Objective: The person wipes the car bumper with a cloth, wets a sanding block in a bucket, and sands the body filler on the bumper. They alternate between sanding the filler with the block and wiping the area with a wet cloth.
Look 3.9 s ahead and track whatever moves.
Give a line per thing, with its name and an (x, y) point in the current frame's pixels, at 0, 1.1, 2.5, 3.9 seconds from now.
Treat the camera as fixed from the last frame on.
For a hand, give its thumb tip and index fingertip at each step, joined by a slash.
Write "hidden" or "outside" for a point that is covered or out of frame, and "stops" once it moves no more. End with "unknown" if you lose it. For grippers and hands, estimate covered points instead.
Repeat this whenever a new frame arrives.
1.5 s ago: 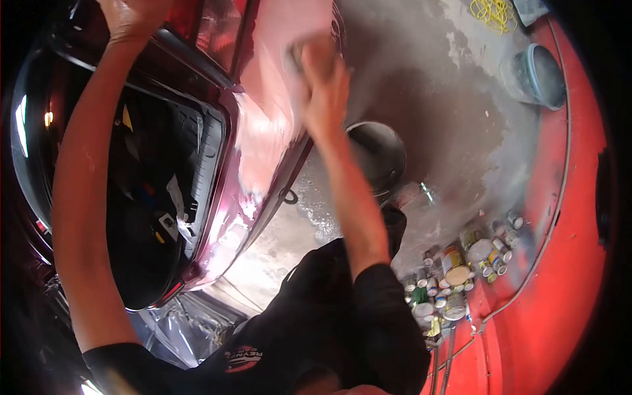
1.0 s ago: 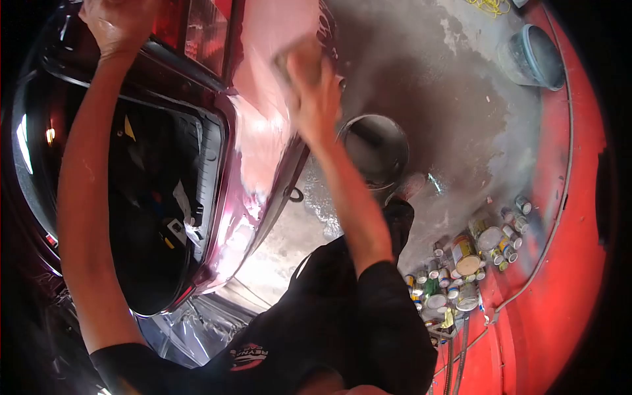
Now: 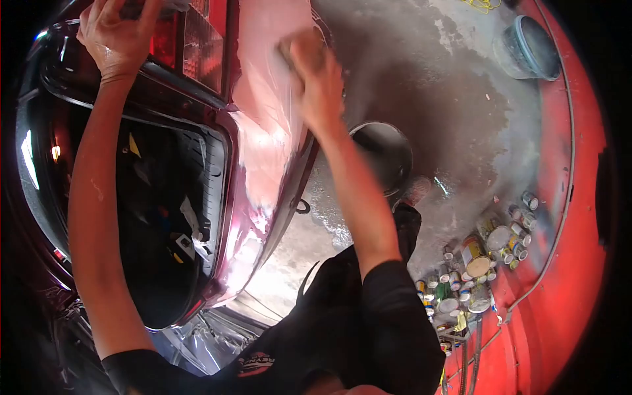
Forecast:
brown sanding block: (306, 59) (282, 45) (277, 60) (311, 32)
right hand: (294, 84)/(293, 53) (272, 62)/(255, 34) (269, 67)/(252, 40) (302, 51)/(297, 19)

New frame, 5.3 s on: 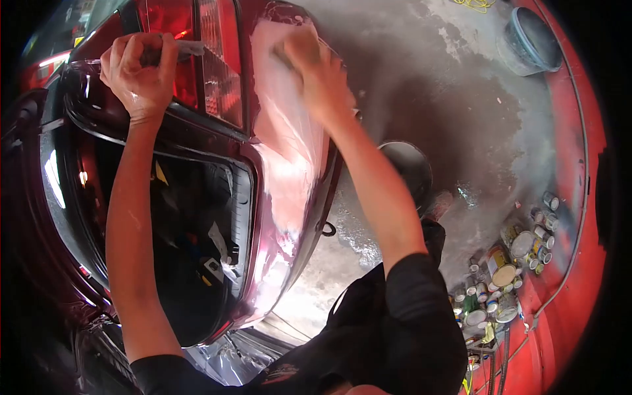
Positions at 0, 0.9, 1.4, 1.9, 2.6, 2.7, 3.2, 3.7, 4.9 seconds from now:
brown sanding block: (306, 61) (306, 84) (315, 63) (393, 210) (417, 239) (420, 239) (427, 231) (420, 240) (300, 89)
blue-gray wet cloth: (160, 53) (157, 55) (156, 48) (197, 39) (379, 184) (394, 188) (367, 174) (311, 149) (121, 58)
left hand: (170, 38)/(161, 44) (166, 37)/(157, 43) (175, 31)/(157, 9) (218, 27)/(214, 11) (384, 181)/(384, 175) (395, 183)/(393, 178) (411, 189)/(408, 183) (329, 144)/(315, 133) (142, 76)/(159, 42)
right hand: (299, 86)/(287, 59) (308, 98)/(291, 74) (309, 82)/(303, 52) (387, 197)/(386, 180) (413, 234)/(411, 221) (414, 233)/(414, 220) (423, 230)/(422, 216) (415, 231)/(415, 219) (289, 100)/(279, 72)

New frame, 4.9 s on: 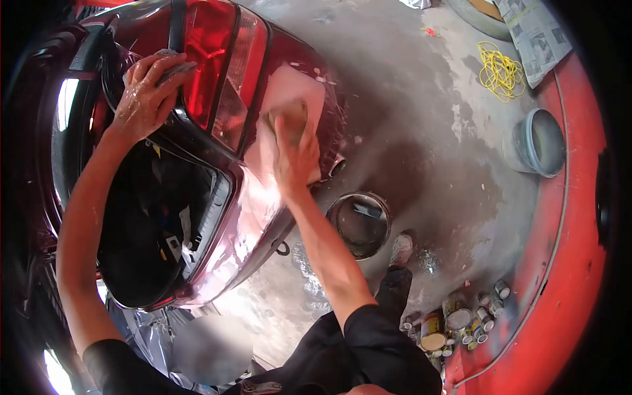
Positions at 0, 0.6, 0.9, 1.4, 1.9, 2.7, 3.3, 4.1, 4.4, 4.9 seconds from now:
brown sanding block: (293, 136) (282, 139) (293, 111) (283, 143) (270, 140) (278, 116) (278, 125) (278, 146) (278, 102) (276, 121)
blue-gray wet cloth: (161, 67) (151, 77) (151, 76) (154, 76) (154, 77) (156, 77) (155, 77) stops
left hand: (173, 89)/(195, 67) (200, 72)/(193, 61) stops
right hand: (282, 141)/(282, 118) (274, 138)/(271, 113) (284, 117)/(285, 91) (280, 136)/(275, 111) (260, 128)/(265, 102) (267, 114)/(273, 84) (266, 119)/(272, 92) (268, 130)/(279, 105) (267, 92)/(283, 67) (266, 110)/(282, 88)

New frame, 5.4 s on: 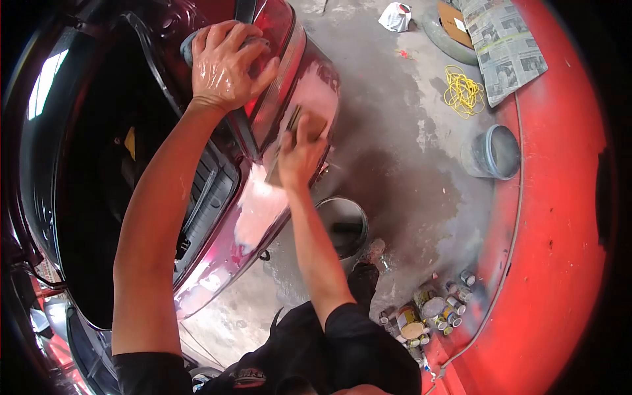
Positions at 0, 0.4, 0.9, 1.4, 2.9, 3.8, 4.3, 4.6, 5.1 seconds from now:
brown sanding block: (298, 143) (305, 127) (304, 136) (296, 145) (324, 84) (302, 148) (306, 136) (315, 106) (303, 135)
right hand: (291, 124)/(311, 104) (291, 113)/(308, 91) (294, 131)/(301, 106) (284, 138)/(298, 112) (308, 86)/(319, 64) (288, 142)/(295, 121) (293, 134)/(299, 110) (301, 109)/(311, 85) (291, 127)/(300, 102)

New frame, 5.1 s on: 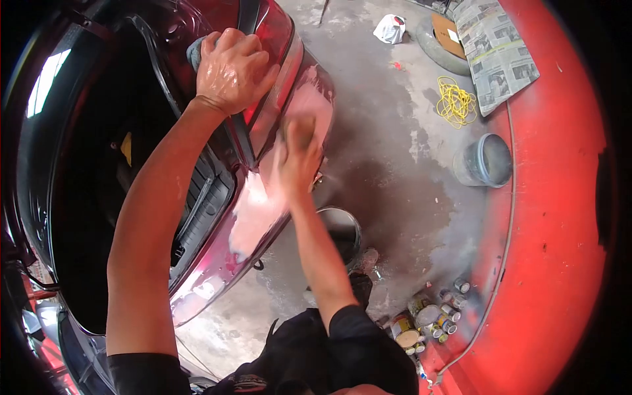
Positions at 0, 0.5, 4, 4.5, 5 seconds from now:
brown sanding block: (299, 144) (293, 157) hidden (302, 147) (314, 122)
blue-gray wet cloth: (211, 53) (209, 51) hidden hidden (206, 66)

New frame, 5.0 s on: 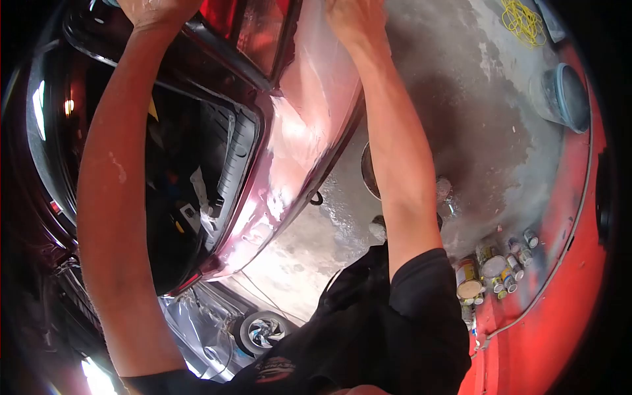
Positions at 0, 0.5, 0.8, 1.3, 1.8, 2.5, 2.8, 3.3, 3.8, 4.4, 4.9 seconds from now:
brown sanding block: (344, 16) outside (341, 103) (348, 101) (361, 100) outside (332, 39) outside outside (335, 43) (344, 71)
blue-gray wet cloth: (115, 3) outside outside outside outside outside outside outside outside outside outside
right hand: (331, 6)/outside (343, 5)/outside (333, 104)/(328, 80) (341, 107)/(340, 77) (348, 101)/(352, 71) outside (306, 40)/(315, 4) outside outside (319, 47)/(317, 15) (336, 79)/(332, 48)

